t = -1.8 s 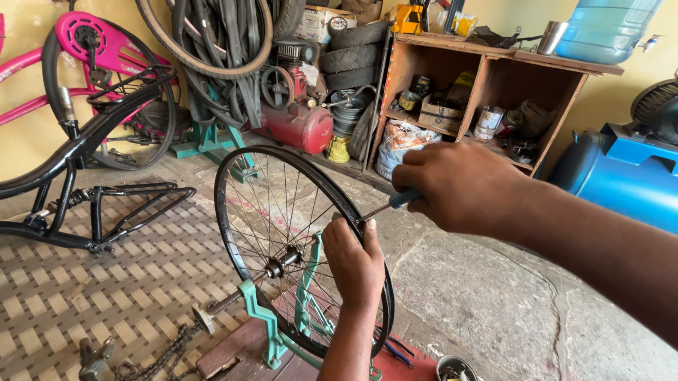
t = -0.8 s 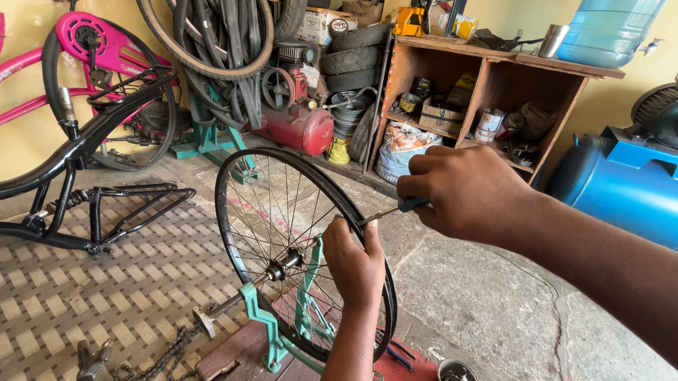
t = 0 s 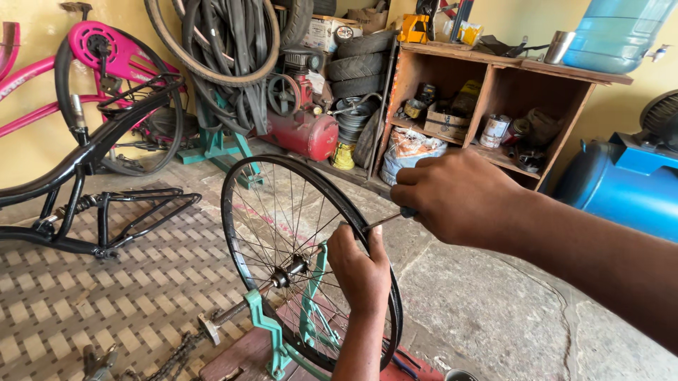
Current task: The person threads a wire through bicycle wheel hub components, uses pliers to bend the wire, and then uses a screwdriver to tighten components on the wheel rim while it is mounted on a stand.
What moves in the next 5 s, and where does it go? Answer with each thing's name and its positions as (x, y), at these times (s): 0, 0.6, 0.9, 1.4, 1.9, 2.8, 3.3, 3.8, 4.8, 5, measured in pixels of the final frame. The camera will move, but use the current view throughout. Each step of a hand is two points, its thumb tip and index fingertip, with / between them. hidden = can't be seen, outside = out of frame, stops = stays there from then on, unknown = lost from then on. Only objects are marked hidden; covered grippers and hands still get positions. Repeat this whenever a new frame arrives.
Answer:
right hand: (410, 216)/(407, 200) (411, 222)/(401, 193) (406, 223)/(402, 194) (407, 219)/(404, 194) (405, 208)/(390, 202) (423, 213)/(420, 205) (411, 224)/(406, 191) (405, 229)/(410, 194) (404, 231)/(415, 204) (407, 227)/(420, 202)

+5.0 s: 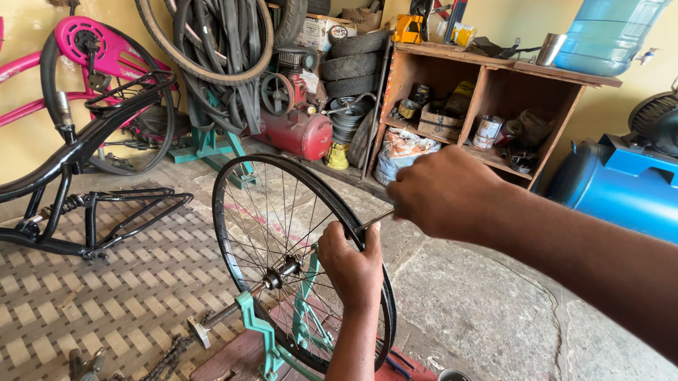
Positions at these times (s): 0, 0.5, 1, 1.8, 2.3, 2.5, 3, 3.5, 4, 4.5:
blue-handled screwdriver: (392, 213) (394, 211) (396, 212) (396, 213) (393, 213) (387, 216) (388, 215) (393, 212) (395, 218) (412, 218)
right hand: (400, 227)/(413, 201) (395, 229)/(404, 199) (402, 230)/(397, 197) (403, 231)/(391, 194) (391, 228)/(397, 196) (392, 231)/(411, 205) (398, 229)/(409, 206) (398, 227)/(401, 202) (396, 232)/(398, 204) (414, 228)/(405, 202)

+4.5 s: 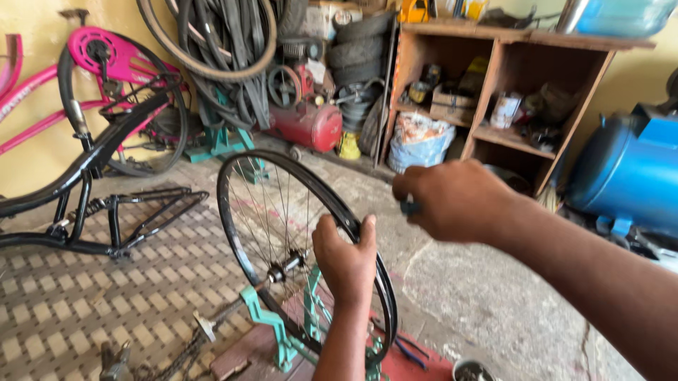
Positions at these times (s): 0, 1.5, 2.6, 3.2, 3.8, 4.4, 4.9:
black spoked bicycle wheel: (297, 257) (296, 256) (253, 279) (278, 274) (281, 263) (285, 269) (293, 265)
round metal spoke key: hidden hidden (335, 211) (307, 249) hidden hidden hidden
mint green truing stand: (284, 328) (323, 295) (295, 341) (304, 333) (306, 320) (296, 320) (296, 320)
left hand: (371, 221)/(342, 222) (329, 292)/(308, 251) (221, 257)/(210, 230) (224, 250)/(209, 206) (247, 205)/(238, 178) (256, 203)/(245, 176) (238, 189)/(224, 170)

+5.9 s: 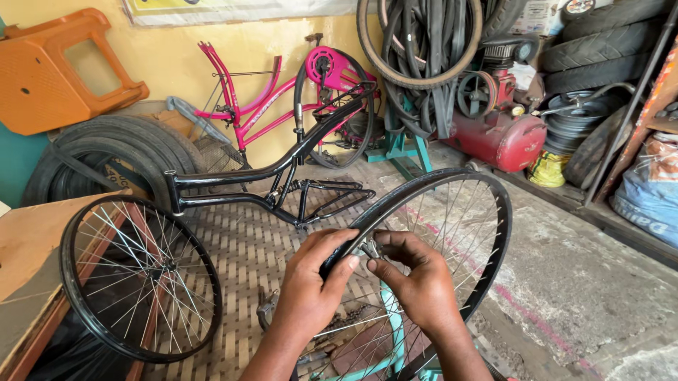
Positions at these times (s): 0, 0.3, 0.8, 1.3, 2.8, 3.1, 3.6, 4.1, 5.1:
right hand: (371, 265)/(380, 240) (366, 260)/(375, 242) (360, 259)/(369, 242) (356, 256)/(372, 231) (376, 255)/(379, 245) (364, 244)/(375, 226) (372, 250)/(376, 246) (364, 253)/(372, 233) (364, 251)/(374, 232)

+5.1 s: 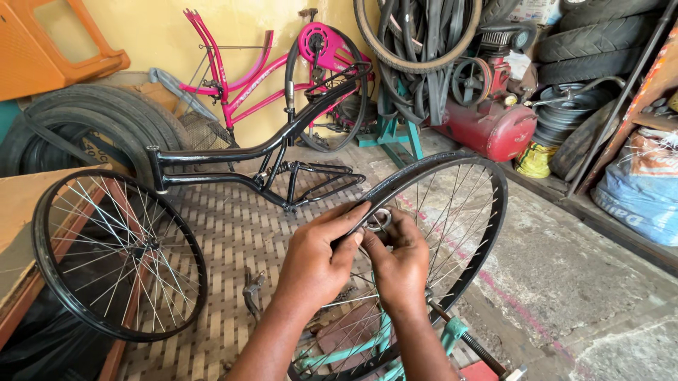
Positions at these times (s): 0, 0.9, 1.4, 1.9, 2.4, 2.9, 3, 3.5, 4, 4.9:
black spoked bicycle wheel: (400, 273) (401, 273) (395, 273) (384, 256) (383, 298) (390, 299) (398, 293) (392, 290) (394, 294) (380, 288)
round metal spoke key: (379, 219) (390, 218) (495, 205) (524, 253) (492, 293) (476, 302) (476, 311) (455, 333) (456, 364) (407, 367)
mint green truing stand: (386, 341) (386, 341) (396, 354) (390, 367) (397, 374) (402, 368) (402, 368) (402, 368) (402, 368) (395, 376)
left hand: (355, 234)/(365, 200) (362, 237)/(372, 200) (354, 229)/(354, 194) (392, 250)/(367, 217) (380, 273)/(377, 258) outside/(365, 362) outside outside outside outside
right hand: (364, 231)/(375, 212) (398, 219)/(394, 220) (537, 197)/(495, 206) (568, 232)/(527, 253) (517, 281)/(487, 289) (493, 290)/(471, 300) (490, 297)/(470, 308) (465, 322)/(452, 335) (457, 337)/(456, 342) (411, 367)/(411, 346)

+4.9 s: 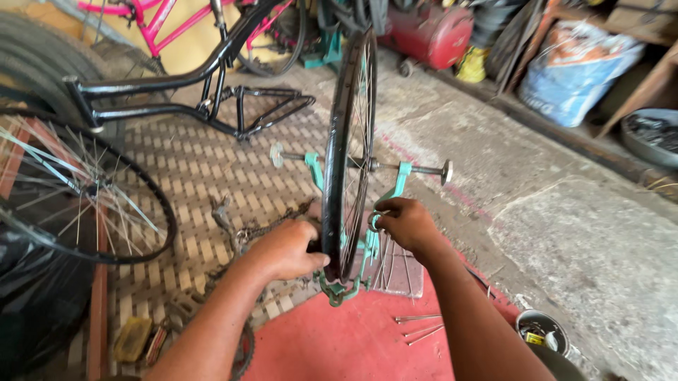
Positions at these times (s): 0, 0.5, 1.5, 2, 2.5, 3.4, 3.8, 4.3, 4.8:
round metal spoke key: (377, 221) (357, 257) (353, 261) (352, 255) stops
left hand: (325, 262)/(316, 251) (333, 295)/(332, 276) (339, 287)/(342, 280) (337, 286)/(339, 281) (339, 283)/(340, 279) (334, 285)/(335, 281) (334, 288)/(336, 282) (340, 283)/(346, 268) (344, 277)/(343, 279)
right hand: (380, 219)/(378, 207) (358, 253)/(358, 253) (357, 261)/(352, 256) (350, 262)/(355, 258) (355, 266)/(350, 259) (352, 255)/(346, 255) (347, 265)/(350, 260) (350, 267)/(349, 259) (351, 271)/(348, 261)

